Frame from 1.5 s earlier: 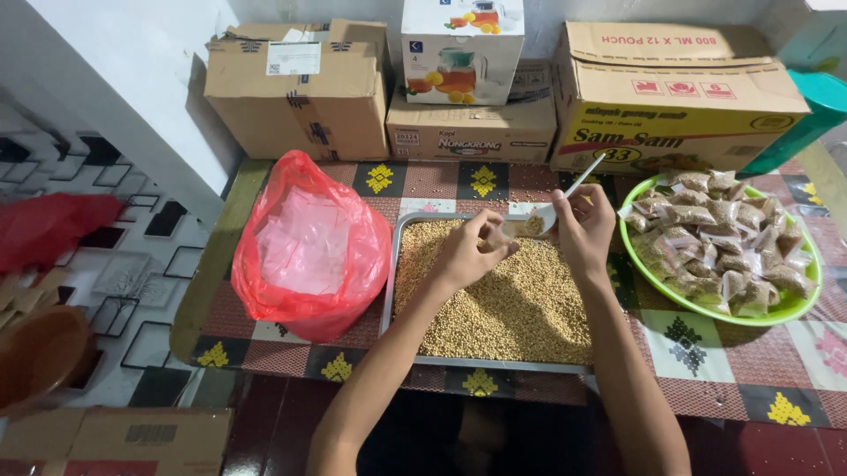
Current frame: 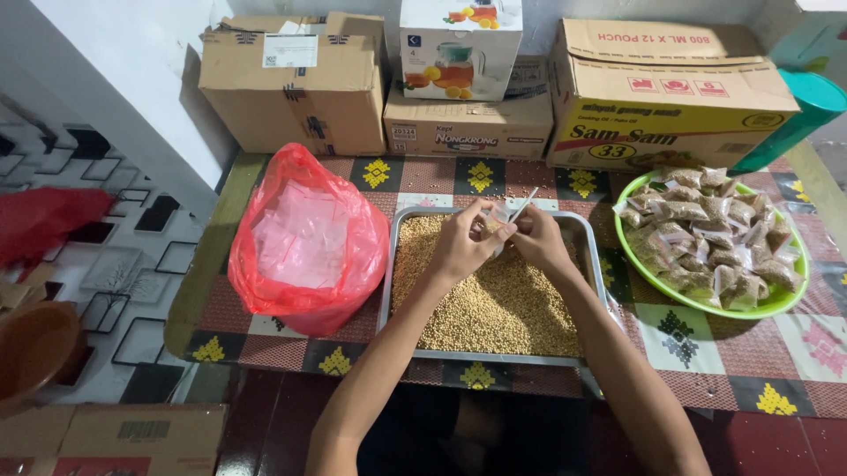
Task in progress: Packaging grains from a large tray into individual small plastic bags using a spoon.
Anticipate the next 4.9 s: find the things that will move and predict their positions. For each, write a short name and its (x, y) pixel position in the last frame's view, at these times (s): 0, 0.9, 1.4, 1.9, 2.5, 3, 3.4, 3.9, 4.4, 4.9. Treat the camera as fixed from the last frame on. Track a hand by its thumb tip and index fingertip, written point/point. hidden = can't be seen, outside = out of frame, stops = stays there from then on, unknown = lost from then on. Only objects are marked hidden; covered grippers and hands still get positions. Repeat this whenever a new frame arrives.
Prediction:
white plastic spoon: (517, 213) (530, 201) (519, 220) (498, 228) (549, 196) (530, 200) (517, 205) (544, 200) (544, 220) (534, 210)
small clear plastic bag: (496, 226) (500, 229) (490, 227) (485, 236) (504, 223) (498, 230) (495, 229) (497, 228) (476, 217) (499, 231)
left hand: (515, 228)/(501, 216) (516, 243)/(500, 232) (508, 228)/(497, 217) (502, 216)/(490, 211) (500, 241)/(495, 223) (512, 245)/(499, 232) (509, 244)/(496, 239) (505, 246)/(493, 236) (481, 225)/(470, 214) (507, 247)/(499, 235)
right hand: (502, 228)/(507, 222) (520, 199)/(534, 202) (515, 217)/(527, 213) (494, 232)/(499, 226) (541, 189)/(550, 192) (518, 203)/(532, 204) (503, 219)/(509, 215) (543, 192)/(546, 189) (521, 226)/(526, 218) (526, 208)/(530, 197)

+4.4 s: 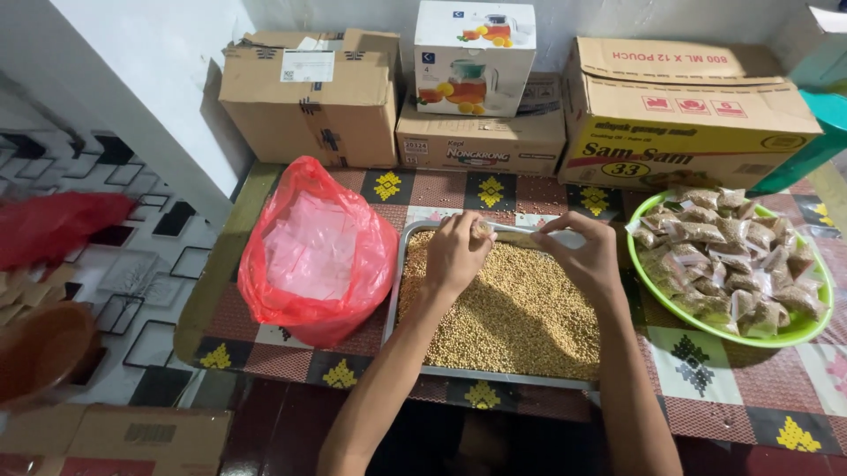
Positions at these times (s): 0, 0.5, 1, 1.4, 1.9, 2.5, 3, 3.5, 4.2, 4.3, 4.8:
white plastic spoon: (556, 237) (548, 225) (537, 227) (536, 228) (541, 228) (525, 262) (520, 270) (532, 249) (537, 243) (537, 243) (520, 274)
small clear plastic bag: (487, 231) (509, 246) (511, 252) (508, 252) (508, 252) (492, 243) (494, 245) (515, 253) (512, 248) (509, 248) (503, 257)
left hand: (491, 239)/(481, 228) (517, 263)/(510, 250) (514, 271)/(514, 255) (512, 267)/(517, 249) (517, 272)/(517, 246) (505, 249)/(501, 226) (506, 254)/(503, 230) (518, 273)/(527, 244) (515, 267)/(521, 240) (515, 267)/(516, 239) (515, 260)/(513, 239)
right hand: (532, 242)/(537, 234) (537, 224)/(542, 214) (533, 224)/(532, 212) (528, 226)/(526, 209) (541, 220)/(541, 205) (531, 256)/(522, 256) (519, 271)/(513, 264) (542, 250)/(542, 250) (546, 241)/(548, 241) (548, 243)/(546, 241) (507, 258)/(507, 250)

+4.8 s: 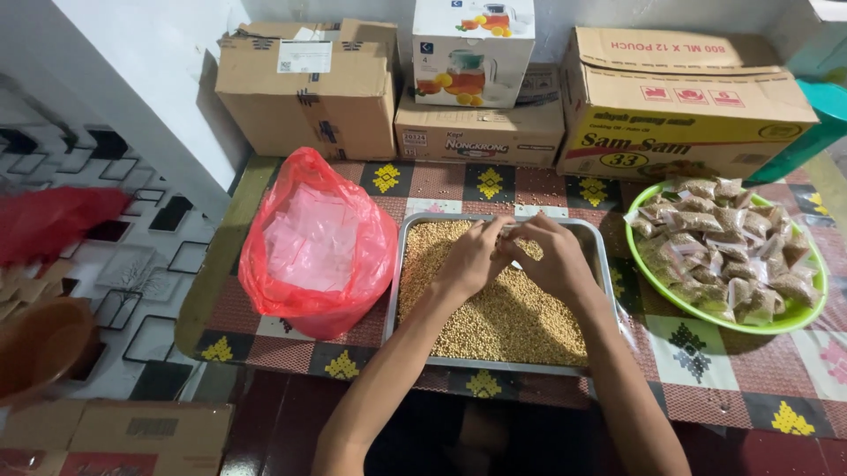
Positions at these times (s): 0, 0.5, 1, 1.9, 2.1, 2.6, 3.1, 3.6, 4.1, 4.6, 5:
left hand: (516, 250)/(514, 229) (504, 241)/(506, 239) (504, 238)/(502, 241) (500, 238)/(498, 239) (500, 239)/(500, 240) (500, 245)/(501, 244) (501, 243)/(501, 245) (500, 247)/(504, 247) (503, 242)/(503, 244) (517, 248)/(510, 232) (511, 250)/(507, 242)
right hand: (508, 248)/(508, 240) (518, 247)/(516, 245) (508, 263)/(500, 249) (516, 256)/(515, 249) (517, 256)/(513, 250) (516, 254)/(508, 248) (512, 254)/(506, 246) (514, 254)/(506, 246) (520, 248)/(516, 241) (530, 236)/(527, 234) (523, 244)/(519, 227)

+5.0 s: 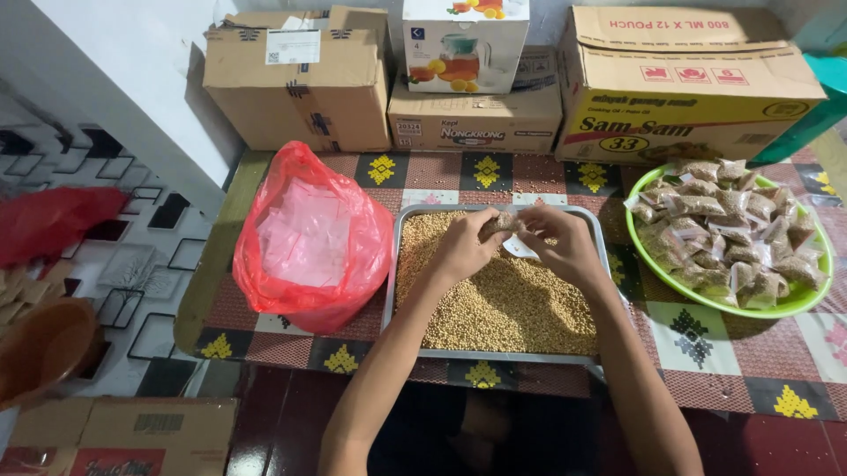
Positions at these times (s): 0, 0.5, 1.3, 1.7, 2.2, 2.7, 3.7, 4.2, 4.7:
left hand: (507, 240)/(503, 232) (503, 256)/(504, 237) (499, 255)/(504, 239) (497, 261)/(501, 248) (496, 256)/(498, 245) (500, 261)/(505, 243) (511, 259)/(514, 232) (501, 236)/(500, 237) (499, 231)/(497, 232)
right hand: (519, 234)/(514, 217) (518, 239)/(516, 224) (511, 243)/(505, 229) (507, 250)/(505, 236) (519, 243)/(518, 230) (513, 241)/(511, 230) (520, 239)/(518, 228) (522, 241)/(522, 231) (523, 243)/(520, 236)

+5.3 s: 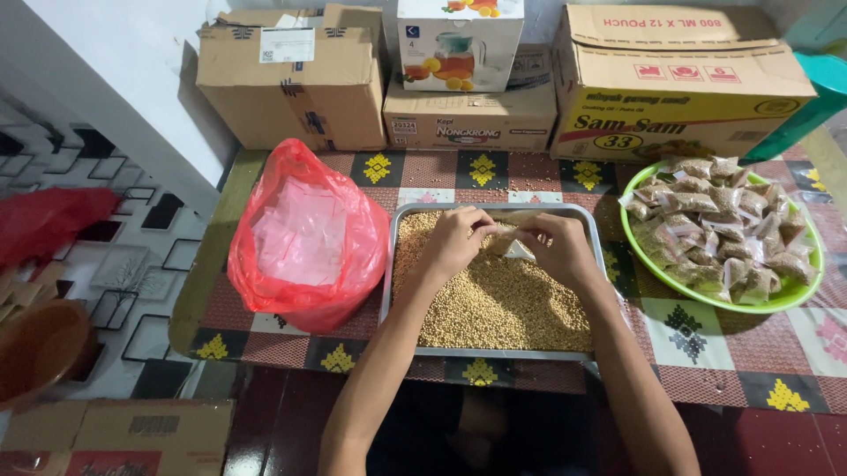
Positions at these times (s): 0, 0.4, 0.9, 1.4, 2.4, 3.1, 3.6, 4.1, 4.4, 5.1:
small clear plastic bag: (500, 241) (501, 240) (502, 243) (502, 244) (500, 244) (504, 241) (512, 241) (700, 226) (746, 256) hidden
left hand: (496, 231)/(495, 232) (499, 233)/(498, 228) (499, 233)/(500, 233) (495, 240)/(501, 234) (493, 233)/(490, 237) (504, 234)/(498, 233) (509, 248)/(515, 235) (445, 234)/(445, 221) (334, 242)/(337, 235) (336, 290)/(334, 261)
right hand: (518, 238)/(516, 232) (516, 236)/(515, 232) (511, 236)/(510, 234) (510, 237)/(513, 237) (508, 239)/(510, 237) (507, 239)/(508, 235) (516, 227)/(515, 229) (739, 231)/(737, 223) (737, 239)/(730, 247) (548, 258)/(524, 242)

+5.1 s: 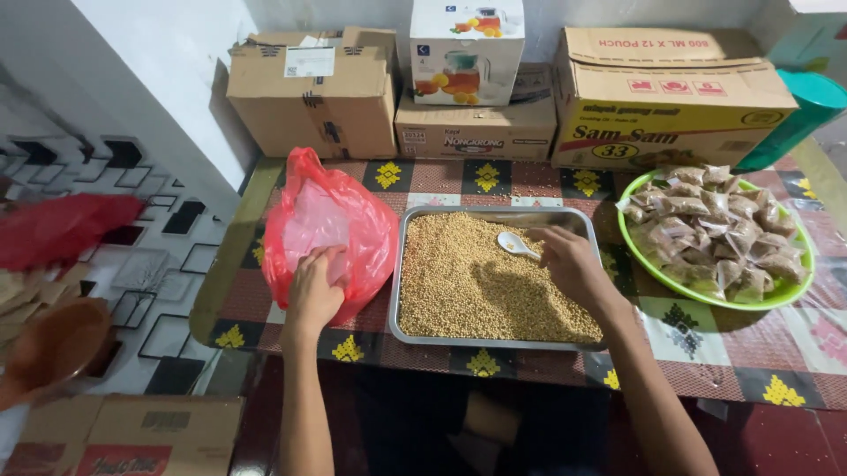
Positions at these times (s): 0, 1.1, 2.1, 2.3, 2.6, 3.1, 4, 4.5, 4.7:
white plastic spoon: (527, 251) (527, 251) (527, 251) (527, 251) (527, 251) (527, 251) (527, 251) (524, 243) (538, 236)
small clear plastic bag: (333, 266) (502, 203) (490, 226) (491, 225) (494, 225) (495, 226) (492, 226) (485, 219) (484, 218)
left hand: (347, 277)/(346, 250) (500, 218)/(510, 197) (496, 219)/(495, 224) (493, 212)/(496, 216) (496, 231)/(505, 207) (494, 237)/(502, 218) (494, 238)/(500, 220) (493, 225)/(488, 211) (491, 224)/(487, 213)
right hand: (546, 250)/(523, 235) (507, 210)/(505, 212) (507, 229)/(500, 227) (507, 233)/(503, 229) (509, 231)/(507, 231) (512, 225)/(507, 230) (510, 236)/(507, 232) (532, 257)/(541, 258) (548, 252)/(555, 252)

